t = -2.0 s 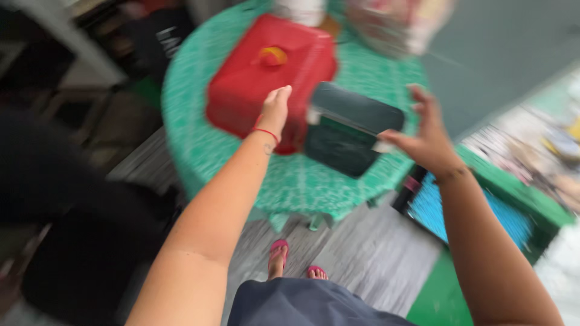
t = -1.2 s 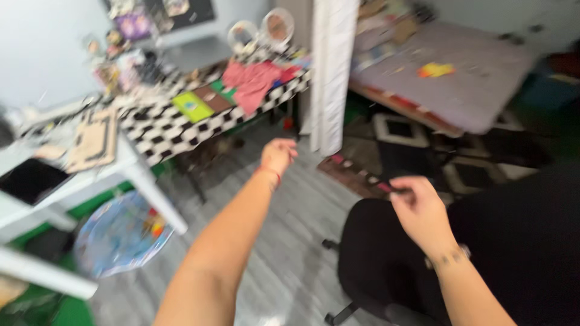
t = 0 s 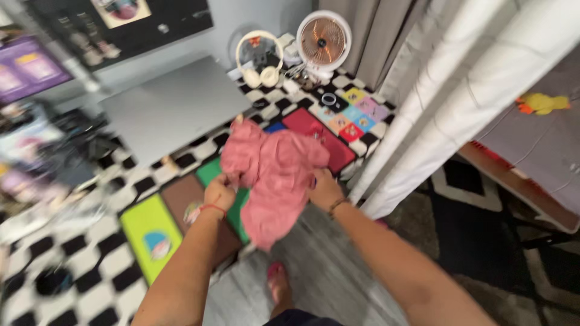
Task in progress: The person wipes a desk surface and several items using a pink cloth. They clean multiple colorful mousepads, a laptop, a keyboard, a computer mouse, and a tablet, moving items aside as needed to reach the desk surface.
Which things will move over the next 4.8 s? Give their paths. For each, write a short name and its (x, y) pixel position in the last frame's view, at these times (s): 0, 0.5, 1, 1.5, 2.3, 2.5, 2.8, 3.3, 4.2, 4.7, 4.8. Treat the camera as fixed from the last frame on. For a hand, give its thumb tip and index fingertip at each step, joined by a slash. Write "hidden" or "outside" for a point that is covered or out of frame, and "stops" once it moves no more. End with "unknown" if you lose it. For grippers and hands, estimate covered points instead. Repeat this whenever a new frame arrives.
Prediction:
pink cloth: (272, 177) (298, 156) (309, 108) (306, 100) (312, 98) (320, 86) (321, 83) (320, 92) (316, 63) (291, 84) (281, 75)
small white floss pick: hidden (265, 83) (265, 83) (265, 83) (262, 71) (268, 71) (278, 71) (296, 72) hidden hidden hidden
left hand: (236, 180)/(238, 176) (277, 143)/(271, 151) (253, 137)/(255, 125) (247, 139)/(246, 133) (274, 79)/(274, 70) (271, 79)/(268, 76) (270, 83)/(269, 83) (297, 67)/(292, 66) (303, 42)/(309, 31) (257, 127)/(252, 126) (248, 129)/(247, 130)
right hand: (306, 186)/(310, 176) (322, 150)/(322, 145) (284, 115)/(302, 100) (290, 102)/(308, 87) (305, 111)/(311, 99) (308, 112)/(312, 98) (310, 112)/(313, 97) (306, 102)/(307, 91) (301, 78)/(300, 65) (277, 81)/(274, 68) (262, 64)/(259, 45)

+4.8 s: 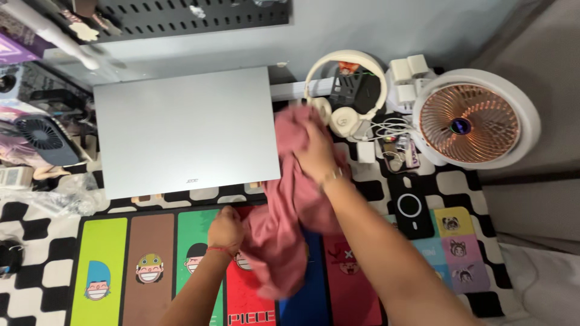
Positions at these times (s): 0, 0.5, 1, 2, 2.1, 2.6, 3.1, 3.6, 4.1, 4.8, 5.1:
pink cloth: (290, 204) (285, 212) (298, 228) (223, 265) (238, 265) outside (197, 287) (133, 298) (283, 299) (312, 276) (320, 248)
left hand: (237, 217)/(236, 216) (233, 214)/(235, 216) (229, 220)/(235, 222) (109, 272)/(115, 244) (103, 269)/(112, 239) (94, 255)/(101, 239) (93, 264)/(102, 239) (104, 250)/(108, 233) (129, 260)/(111, 231) (267, 266)/(269, 235) (268, 266)/(264, 232)
right hand: (294, 145)/(302, 118) (288, 154)/(283, 138) (280, 202)/(291, 159) (202, 236)/(212, 211) (228, 213)/(237, 191) outside/(91, 307) (177, 301)/(171, 276) (134, 323)/(139, 280) (313, 322)/(331, 306) (287, 295)/(328, 248) (278, 244)/(309, 213)

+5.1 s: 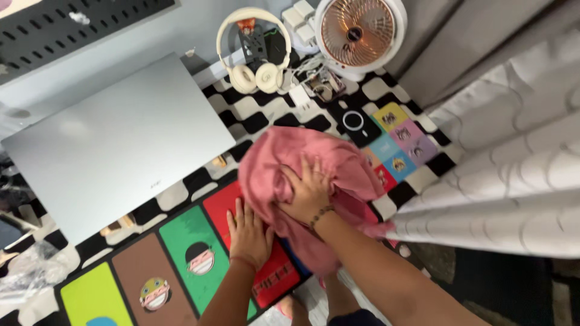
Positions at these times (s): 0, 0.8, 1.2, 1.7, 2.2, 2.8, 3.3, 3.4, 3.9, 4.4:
pink cloth: (306, 186) (389, 234) (338, 182) (403, 230) (366, 219) (469, 208) (465, 208) (462, 209) (446, 211) (365, 173)
left hand: (273, 229)/(255, 204) (276, 215)/(259, 194) (299, 194)/(285, 162) (298, 184)/(280, 159) (286, 173)/(283, 156) (355, 142)/(337, 132) (350, 143)/(344, 137) (341, 147)/(343, 136) (341, 143)/(332, 140) (283, 123)/(287, 126)
right hand: (271, 202)/(283, 163) (383, 225)/(384, 214) (305, 190)/(303, 155) (398, 225)/(393, 203) (391, 231)/(373, 218) (506, 205)/(480, 180) (499, 203)/(475, 183) (493, 204)/(471, 184) (469, 203)/(454, 190) (357, 156)/(356, 138)

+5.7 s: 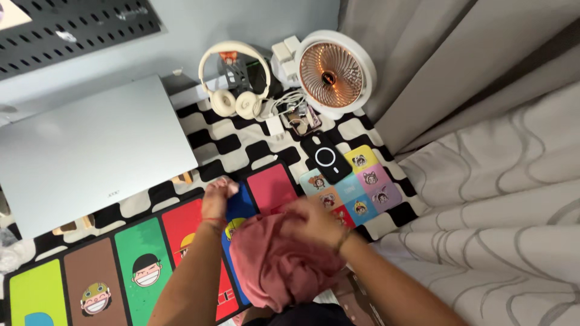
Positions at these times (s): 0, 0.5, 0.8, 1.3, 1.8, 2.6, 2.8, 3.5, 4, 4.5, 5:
pink cloth: (285, 254) (296, 252) (290, 198) (264, 205) (258, 232) (238, 233) (237, 227) (278, 233) (283, 224) (289, 228) (290, 189)
black phone case with white ring: (325, 158) (325, 158) (327, 149) (250, 126) (224, 134) hidden hidden (204, 129) stops
small pale pink wipe: (227, 187) (293, 206) (257, 126) (240, 158) (230, 215) hidden hidden (196, 113) stops
left hand: (224, 180)/(227, 182) (297, 223)/(297, 203) (254, 146)/(249, 131) (240, 172)/(232, 158) (206, 222)/(215, 212) (204, 116)/(196, 105) (208, 117)/(204, 109) (274, 154)/(274, 152) (288, 123)/(288, 123) (299, 119)/(300, 107) (233, 160)/(230, 142)
right hand: (283, 228)/(280, 209) (323, 185)/(328, 171) (321, 164)/(333, 150) (245, 145)/(260, 130) (219, 152)/(235, 137) (235, 167)/(239, 156) (245, 221)/(242, 194) (248, 257)/(236, 218) (250, 244)/(240, 217) (252, 236)/(246, 219) (315, 169)/(315, 146)

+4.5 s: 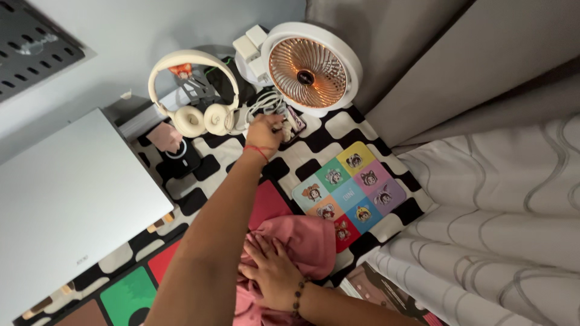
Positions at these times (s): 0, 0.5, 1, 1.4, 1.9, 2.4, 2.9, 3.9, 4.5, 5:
pink cloth: (290, 261) (283, 232) (363, 207) (345, 203) (363, 188) (371, 187) (365, 187) (338, 234) (397, 193) (456, 177)
small pastel cartoon grid mousepad: (349, 196) (349, 196) (349, 196) (349, 196) (349, 196) (349, 196) (349, 196) (233, 258) (239, 272) (239, 272)
left hand: (282, 131)/(281, 118) (213, 204)/(206, 184) (247, 257)/(226, 216) (294, 235)/(290, 208) (307, 231)/(285, 190) (304, 236)/(304, 191) (306, 234)/(304, 192) (199, 274)/(192, 275) (299, 228)/(298, 221) (336, 214)/(333, 213)
right hand: (251, 284)/(241, 266) (307, 209)/(304, 177) (341, 221)/(358, 193) (292, 215)/(290, 194) (358, 154)/(366, 135) (344, 161)/(332, 149) (336, 222)/(336, 201) (314, 252)/(289, 224) (414, 158)/(398, 139) (501, 156)/(474, 136)

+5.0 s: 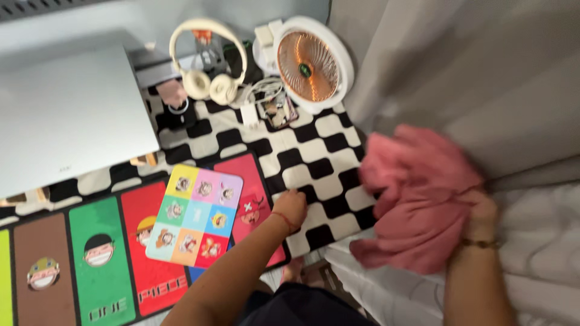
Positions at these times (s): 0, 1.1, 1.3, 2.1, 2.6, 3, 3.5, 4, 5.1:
pink cloth: (419, 199) (294, 171) (286, 175) (281, 192) (349, 193) (308, 201) (335, 197) (162, 232) (255, 220)
small pastel cartoon grid mousepad: (196, 216) (200, 207) (194, 206) (194, 212) (193, 216) (194, 217) (175, 219) (113, 244) (122, 237)
left hand: (304, 202)/(302, 200) (222, 207)/(200, 162) (223, 211)/(199, 162) (221, 214)/(197, 163) (219, 219)/(196, 169) (214, 212)/(179, 177) (161, 216)/(158, 215) (78, 257)/(76, 258) (90, 246)/(86, 246)
right hand: (462, 190)/(446, 168) (257, 175)/(249, 148) (238, 190)/(237, 163) (256, 211)/(261, 181) (356, 207)/(364, 192) (302, 219)/(309, 193) (321, 203)/(335, 183) (110, 257)/(101, 213) (178, 237)/(195, 192)

